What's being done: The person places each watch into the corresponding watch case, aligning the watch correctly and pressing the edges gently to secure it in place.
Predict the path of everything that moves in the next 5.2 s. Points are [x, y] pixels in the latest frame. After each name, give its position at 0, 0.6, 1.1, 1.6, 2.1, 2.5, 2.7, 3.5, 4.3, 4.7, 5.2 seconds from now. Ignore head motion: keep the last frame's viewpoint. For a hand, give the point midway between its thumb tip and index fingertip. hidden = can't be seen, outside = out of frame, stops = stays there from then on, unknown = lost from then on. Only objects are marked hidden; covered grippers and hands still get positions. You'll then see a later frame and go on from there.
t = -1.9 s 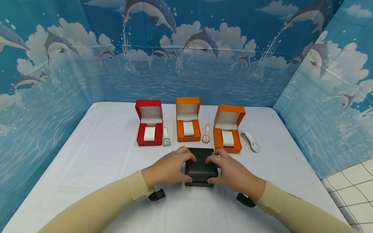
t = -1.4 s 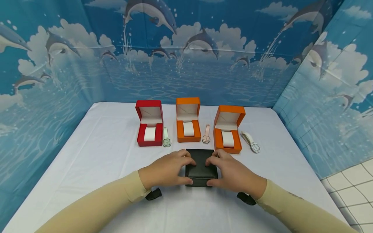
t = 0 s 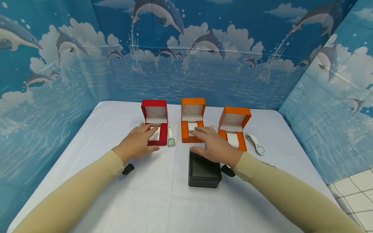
left hand: [164, 139] [160, 134] stops
right hand: [196, 141] [184, 134] [180, 140] [179, 142] stops

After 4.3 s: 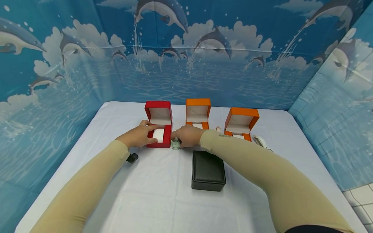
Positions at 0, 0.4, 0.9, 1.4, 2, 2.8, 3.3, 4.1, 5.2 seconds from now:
pale green watch: [175, 144] [175, 144] [176, 144] [176, 145] [176, 144] [179, 140] [183, 138] [186, 140] [187, 139]
white watch cushion: [159, 135] [159, 135] [159, 135] [159, 135] [158, 135] [158, 133] [159, 129] [176, 132] [180, 133]
left hand: [163, 134] [163, 134] [164, 134] [164, 134] [164, 134] [164, 133] [165, 128] [182, 131] [186, 133]
right hand: [181, 145] [181, 145] [181, 145] [181, 145] [182, 143] [184, 141] [189, 139] stops

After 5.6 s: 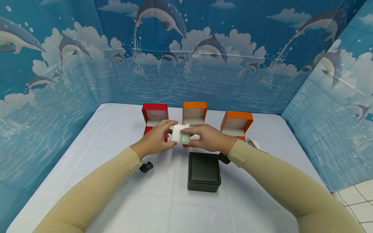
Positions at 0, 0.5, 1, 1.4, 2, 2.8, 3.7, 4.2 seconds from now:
pale green watch: [185, 138] [188, 136] [190, 134] stops
white watch cushion: [178, 133] [180, 133] [182, 131] [182, 131] [184, 130] stops
left hand: [183, 133] [185, 131] [187, 131] [187, 130] [188, 130] stops
right hand: [190, 139] [191, 138] [195, 136] [196, 136] [196, 132] [197, 131] stops

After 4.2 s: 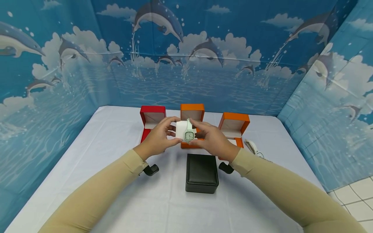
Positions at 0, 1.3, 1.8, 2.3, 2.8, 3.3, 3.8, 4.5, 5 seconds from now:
left hand: [187, 130] [187, 130] [188, 131] [189, 130] [189, 129] [189, 131] [191, 133] [192, 133] [194, 133]

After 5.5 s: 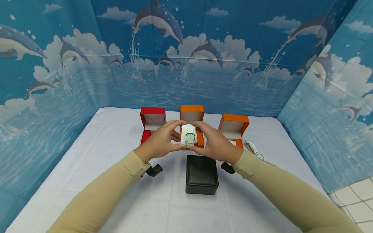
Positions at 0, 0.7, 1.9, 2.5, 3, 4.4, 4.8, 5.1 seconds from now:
pale green watch: [190, 138] [189, 137] [188, 136] [187, 137] [186, 136] [184, 134] stops
white watch cushion: [188, 135] [188, 135] [187, 134] [187, 134] [186, 134] [184, 132] stops
left hand: [193, 135] [192, 134] [191, 133] [192, 134] [190, 133] [188, 131] stops
right hand: [195, 136] [194, 136] [193, 135] [192, 135] [190, 134] [187, 131] stops

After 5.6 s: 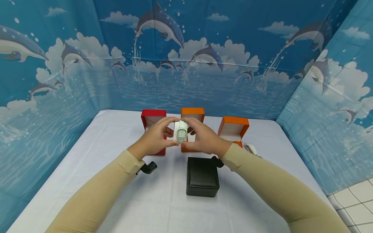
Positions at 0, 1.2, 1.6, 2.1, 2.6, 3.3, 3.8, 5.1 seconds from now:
pale green watch: [181, 133] [169, 132] [161, 130] [155, 131] [153, 135] [155, 138] stops
white watch cushion: [181, 131] [169, 131] [160, 129] [153, 130] [153, 134] [154, 138] [153, 140] [153, 142]
left hand: [185, 132] [174, 131] [166, 129] [159, 130] [158, 134] [159, 137] stops
right hand: [186, 131] [175, 132] [168, 131] [162, 131] [163, 138] [165, 144] stops

